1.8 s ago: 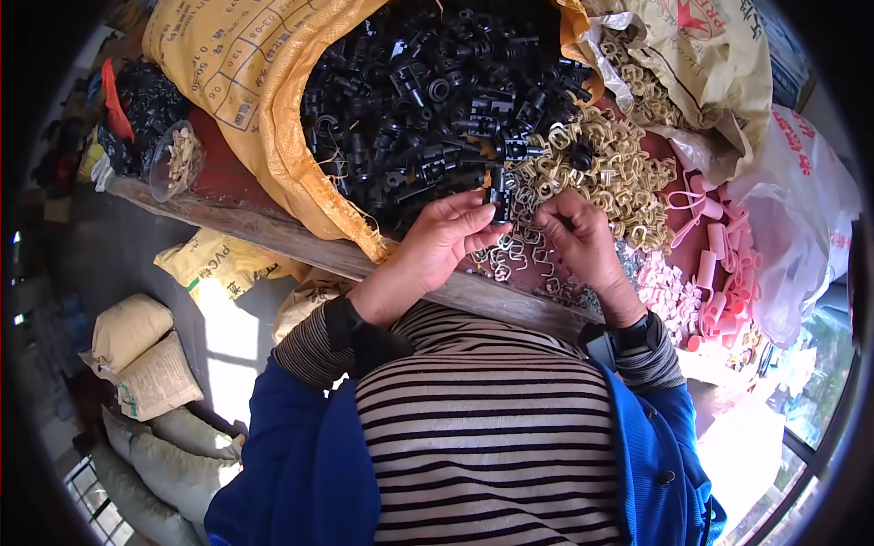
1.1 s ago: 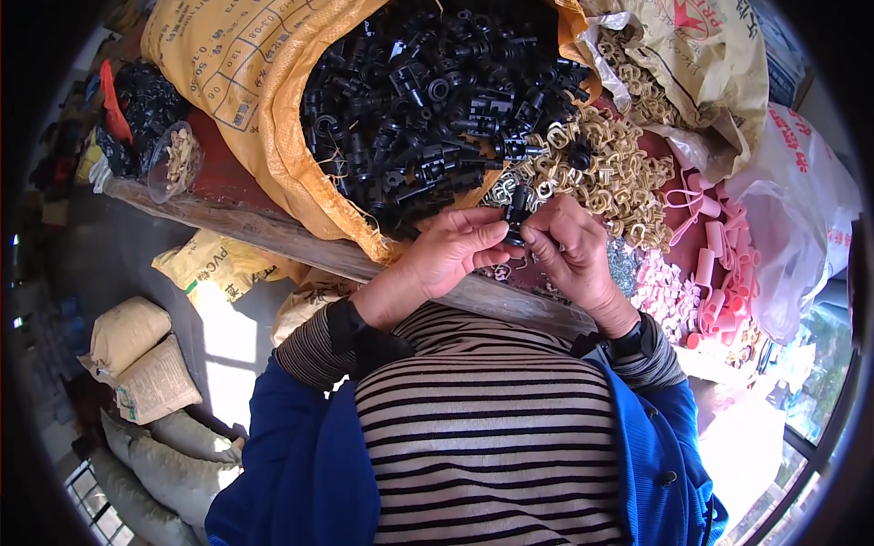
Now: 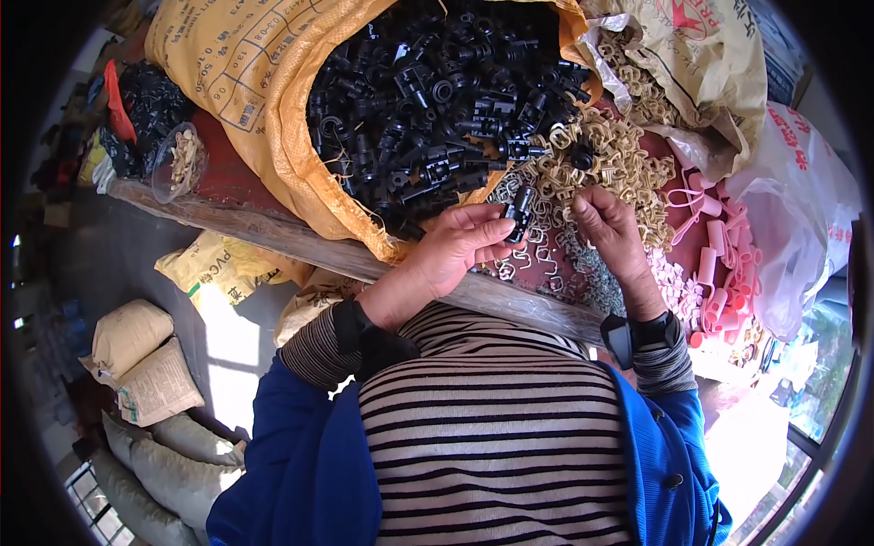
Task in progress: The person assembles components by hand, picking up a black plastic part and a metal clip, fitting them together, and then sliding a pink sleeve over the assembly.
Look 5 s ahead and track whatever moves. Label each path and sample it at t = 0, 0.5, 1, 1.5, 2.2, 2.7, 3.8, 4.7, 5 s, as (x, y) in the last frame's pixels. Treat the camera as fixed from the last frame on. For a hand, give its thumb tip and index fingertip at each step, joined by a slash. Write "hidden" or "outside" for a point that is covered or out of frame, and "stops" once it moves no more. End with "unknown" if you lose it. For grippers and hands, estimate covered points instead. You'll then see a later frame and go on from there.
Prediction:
black plastic part: (519, 214) (537, 216) (531, 204) (543, 222) (527, 252) (506, 222) (532, 230) (528, 235) (527, 237)
pink sleeve with loop: (707, 268) (707, 268) (707, 268) (707, 268) (707, 268) (707, 268) (707, 268) (707, 268) (678, 266)
beige plastic clip: (580, 201) (570, 212) (558, 226) (544, 241) (531, 247) (500, 232) (528, 243) (521, 241) (518, 240)
small pink button: hidden hidden hidden hidden hidden hidden (626, 257) (547, 246) (517, 243)
left hand: (501, 220)/(514, 215) (524, 225)/(534, 212) (527, 224)/(535, 213) (525, 229)/(536, 224) (518, 255)/(530, 248) (495, 232)/(510, 231) (519, 239)/(530, 236) (534, 254)/(546, 261) (515, 232)/(524, 240)
right hand: (574, 207)/(574, 211) (552, 215)/(552, 226) (547, 216)/(548, 221) (559, 236)/(560, 236) (541, 252)/(548, 240) (656, 277)/(661, 272) (634, 252)/(627, 244) (548, 268)/(554, 242) (701, 250)/(715, 241)

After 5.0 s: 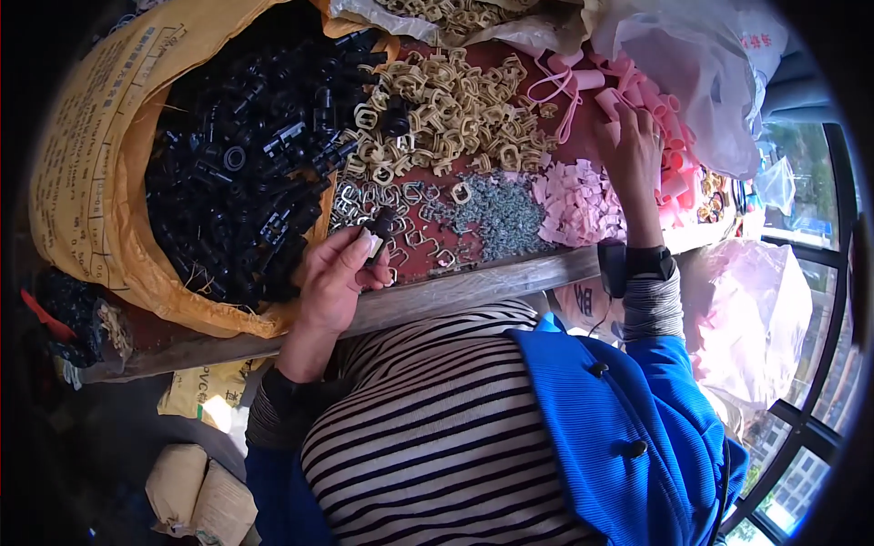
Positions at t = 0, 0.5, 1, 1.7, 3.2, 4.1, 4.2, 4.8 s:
black plastic part: (378, 233) (399, 248) (381, 246) hidden hidden hidden hidden hidden
black plastic part: hidden hidden hidden hidden hidden (315, 206) (336, 218) (370, 244)
pink sleeve with loop: (575, 162) (457, 219) (410, 245) (418, 275) hidden hidden hidden hidden
beige plastic clip: (371, 242) (394, 251) hidden hidden hidden hidden hidden hidden
small pink button: (371, 246) (392, 253) hidden hidden hidden hidden hidden hidden
left hand: (360, 238)/(381, 236) (384, 244)/(394, 232) (396, 253)/(400, 235) (405, 241)/(415, 205) (330, 186)/(316, 152) (298, 196)/(318, 190) (321, 208)/(339, 199) (401, 247)/(399, 239)
right hand: (600, 127)/(610, 111) (473, 233)/(457, 190) (425, 278)/(406, 233) (430, 299)/(378, 215) (787, 290)/(800, 297) (469, 227)/(479, 227) (470, 227)/(480, 227) (478, 232)/(479, 224)

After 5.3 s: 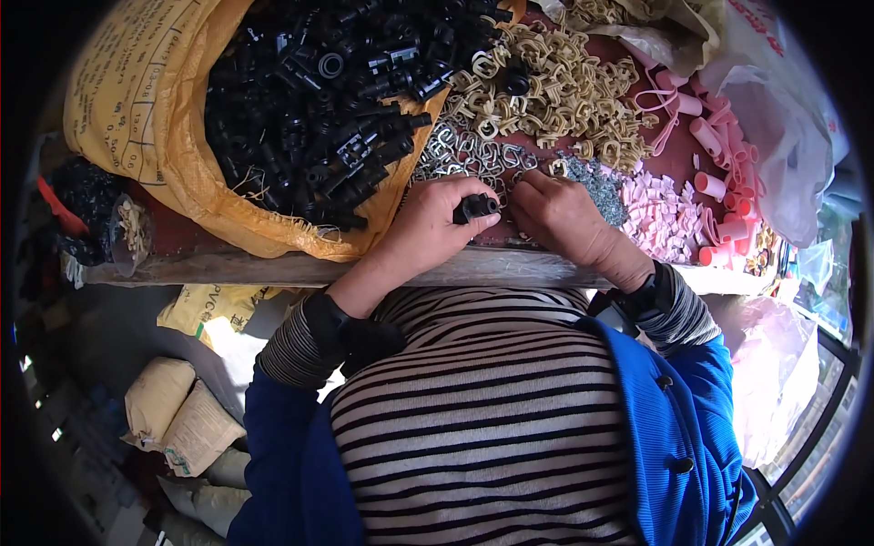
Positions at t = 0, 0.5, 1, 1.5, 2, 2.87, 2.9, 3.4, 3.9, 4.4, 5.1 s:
black plastic part: (475, 209) (500, 191) (489, 163) (497, 187) (506, 179) (492, 199) (492, 200) (484, 211) (474, 185) (431, 160) (449, 161)
metal clip: hidden hidden hidden hidden hidden hidden hidden hidden (492, 164) (473, 161) (479, 177)
left hand: (494, 217)/(491, 200) (517, 206)/(508, 186) (517, 178)/(502, 165) (516, 198)/(509, 188) (489, 177)/(507, 166) (493, 207)/(509, 200) (493, 208)/(509, 201) (478, 202)/(498, 196) (454, 193)/(475, 186) (413, 174)/(424, 164) (432, 177)/(446, 161)
right hand: (520, 209)/(524, 200) (530, 189)/(530, 199) (527, 174)/(524, 180) (544, 195)/(549, 199) (522, 196)/(526, 196) (504, 220)/(509, 211) (504, 220)/(509, 210) (497, 215)/(496, 205) (494, 195)/(494, 178) (476, 161)/(475, 166) (489, 167)/(485, 168)

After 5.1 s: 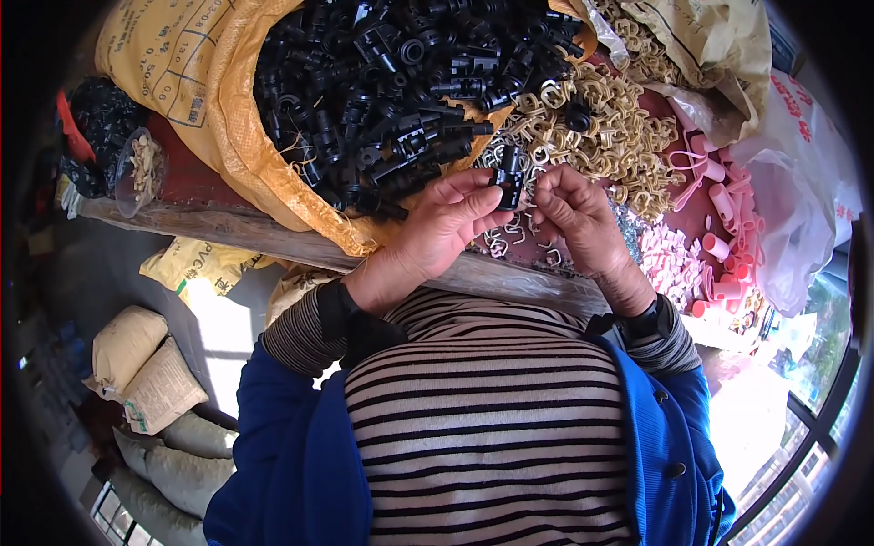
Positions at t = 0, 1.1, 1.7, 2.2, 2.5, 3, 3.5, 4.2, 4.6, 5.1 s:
black plastic part: (509, 179) (514, 184) (509, 170) (505, 169) (525, 191) (527, 207) (529, 217) (541, 203) (554, 213) (541, 221)
beige plastic clip: hidden hidden hidden (535, 167) (538, 199) (527, 213) (525, 226) (537, 218) (552, 221) (534, 222)
small pink button: hidden hidden hidden hidden hidden hidden hidden (631, 222) (556, 226) (532, 221)
left hand: (492, 190)/(505, 177) (504, 197)/(510, 191) (494, 181)/(500, 177) (492, 179)/(497, 173) (500, 191)/(512, 193) (512, 210)/(524, 215) (518, 222)/(525, 222) (528, 216)/(536, 210) (544, 221)/(552, 219) (528, 221)/(539, 221)
right hand: (542, 193)/(537, 192) (552, 172)/(557, 157) (543, 163)/(555, 155) (548, 176)/(552, 171) (557, 198)/(556, 197) (548, 202)/(558, 194) (664, 219)/(669, 215) (636, 230)/(629, 211) (559, 237)/(560, 207) (696, 231)/(705, 215)

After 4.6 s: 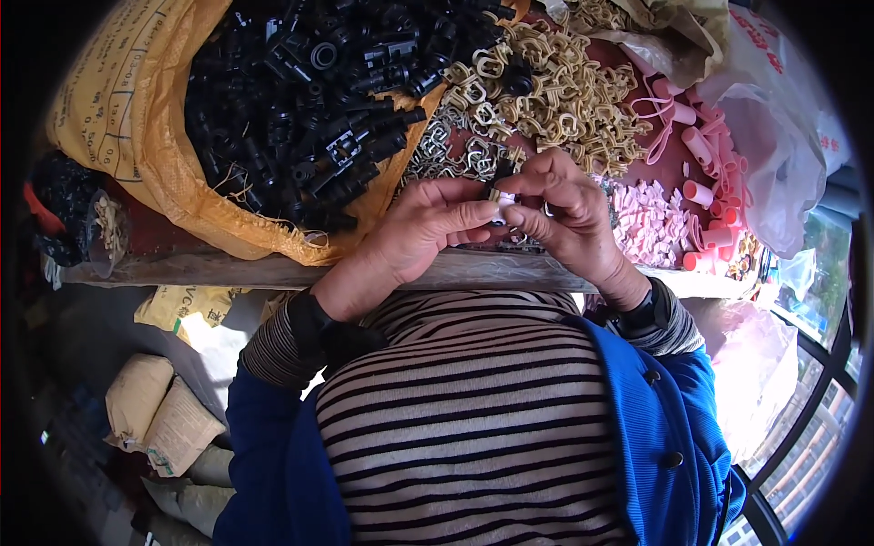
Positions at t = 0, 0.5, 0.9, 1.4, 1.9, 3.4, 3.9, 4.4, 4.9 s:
black plastic part: (501, 191) (490, 201) (503, 201) (484, 216) (487, 211) hidden hidden hidden hidden
black plastic part: hidden hidden hidden hidden hidden hidden hidden (382, 139) (399, 159)
pink sleeve with loop: (698, 192) (697, 189) (696, 186) (533, 218) (530, 216) hidden hidden hidden hidden
beige plastic clip: (501, 199) (483, 204) (495, 206) (485, 214) (486, 207) hidden hidden hidden hidden
small pink button: (504, 205) (480, 203) (493, 208) hidden hidden hidden hidden hidden hidden
left hand: (489, 202)/(502, 197) (475, 205)/(490, 202) (496, 203)/(503, 195) (488, 212)/(498, 204) (494, 208)/(501, 199) (384, 157)/(376, 120) (382, 159)/(370, 126) (389, 155)/(381, 138) (402, 149)/(390, 127)
right hand: (509, 216)/(503, 184) (670, 179)/(678, 161) (696, 198)/(708, 177) (552, 241)/(534, 197) (549, 233)/(537, 196) (795, 374)/(801, 389) (560, 230)/(561, 222) (548, 219)/(546, 207) (558, 206)/(561, 202)

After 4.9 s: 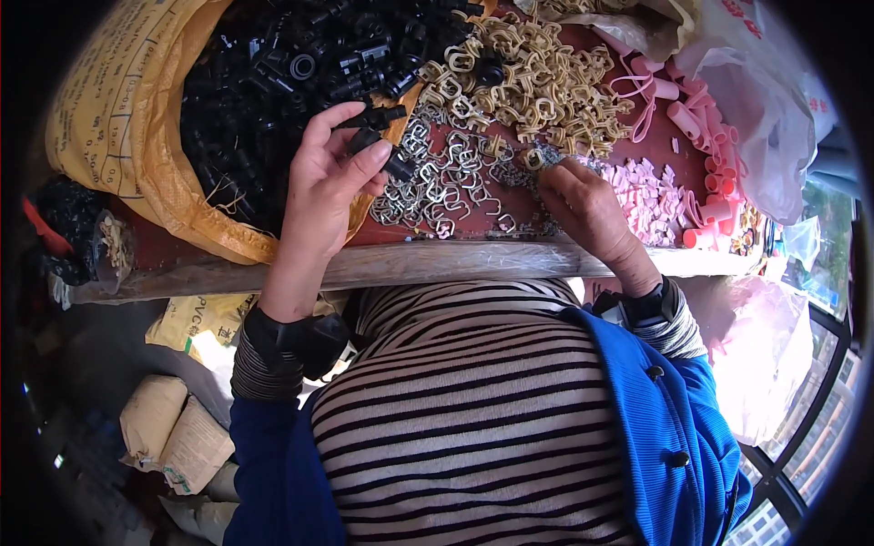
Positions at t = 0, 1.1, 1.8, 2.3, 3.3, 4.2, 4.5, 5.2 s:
black plastic part: (382, 154) (446, 187) (488, 189) (495, 183) (440, 169) (456, 193) (447, 187) (455, 171)
left hand: (383, 144)/(372, 125) (428, 179)/(450, 179) (506, 199)/(501, 183) (515, 195)/(506, 174) (475, 176)/(473, 171) (485, 196)/(480, 184) (482, 190)/(477, 182) (463, 179)/(476, 165)
right hand: (548, 192)/(551, 188) (528, 189)/(534, 181) (522, 200)/(527, 195) (530, 181)/(526, 185) (529, 214)/(529, 212) (498, 185)/(491, 196) unknown

